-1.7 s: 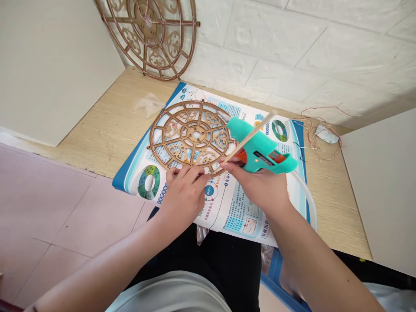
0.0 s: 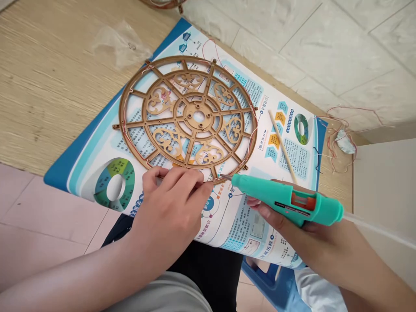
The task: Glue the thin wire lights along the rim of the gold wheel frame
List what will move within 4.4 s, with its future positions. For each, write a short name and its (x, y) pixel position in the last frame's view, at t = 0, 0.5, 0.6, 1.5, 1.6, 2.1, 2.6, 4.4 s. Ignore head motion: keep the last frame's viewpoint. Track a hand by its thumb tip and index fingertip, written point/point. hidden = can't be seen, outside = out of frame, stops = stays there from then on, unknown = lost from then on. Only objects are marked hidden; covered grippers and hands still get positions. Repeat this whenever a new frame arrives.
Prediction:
teal hot glue gun: (289, 199) (283, 217) (281, 219) (277, 222) (275, 222) (273, 231) (267, 228) (265, 230)
right hand: (257, 208)/(262, 216) (252, 211)/(252, 217) (252, 215)/(252, 215) (251, 216)/(247, 210) (252, 218)/(248, 213) (258, 225)/(247, 215) (256, 226)/(246, 213) (255, 228)/(243, 212)

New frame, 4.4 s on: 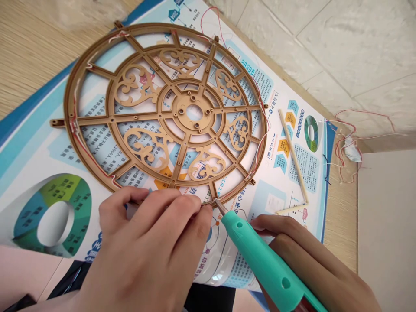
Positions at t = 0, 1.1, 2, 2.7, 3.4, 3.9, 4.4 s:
teal hot glue gun: (281, 276) (283, 277) (283, 279) (285, 277) (291, 273) (296, 271) (297, 269)
left hand: (195, 224)/(210, 214) (198, 223)/(211, 216) (198, 220)/(209, 213) (197, 217)/(208, 213) stops
right hand: (264, 267)/(249, 246) (251, 273)/(249, 251) (265, 273)/(254, 249) (263, 276)/(254, 253) (270, 275)/(257, 251) (278, 277)/(258, 246) (274, 265)/(258, 247)

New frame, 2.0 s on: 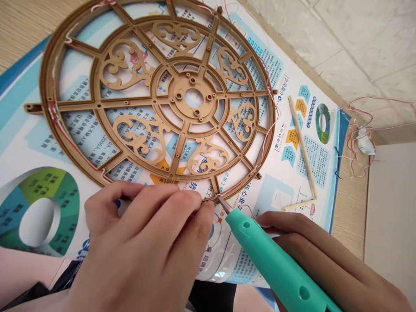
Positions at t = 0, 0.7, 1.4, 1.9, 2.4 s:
teal hot glue gun: (292, 282) (295, 279) (300, 274) (306, 271) (307, 271)
right hand: (271, 273)/(259, 248) (268, 276)/(260, 252) (276, 275)/(263, 250) (285, 276)/(263, 244) (281, 265)/(264, 246)

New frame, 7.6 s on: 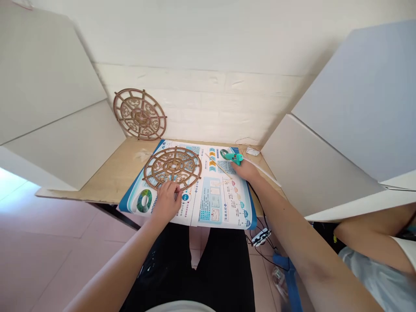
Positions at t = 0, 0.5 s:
right hand: (230, 164)/(233, 160) (239, 173)/(245, 171)

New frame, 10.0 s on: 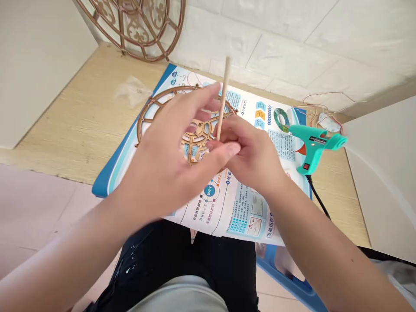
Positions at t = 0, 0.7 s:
left hand: (226, 148)/(224, 91) (222, 131)/(236, 118)
right hand: (212, 144)/(213, 142) (222, 173)/(216, 174)

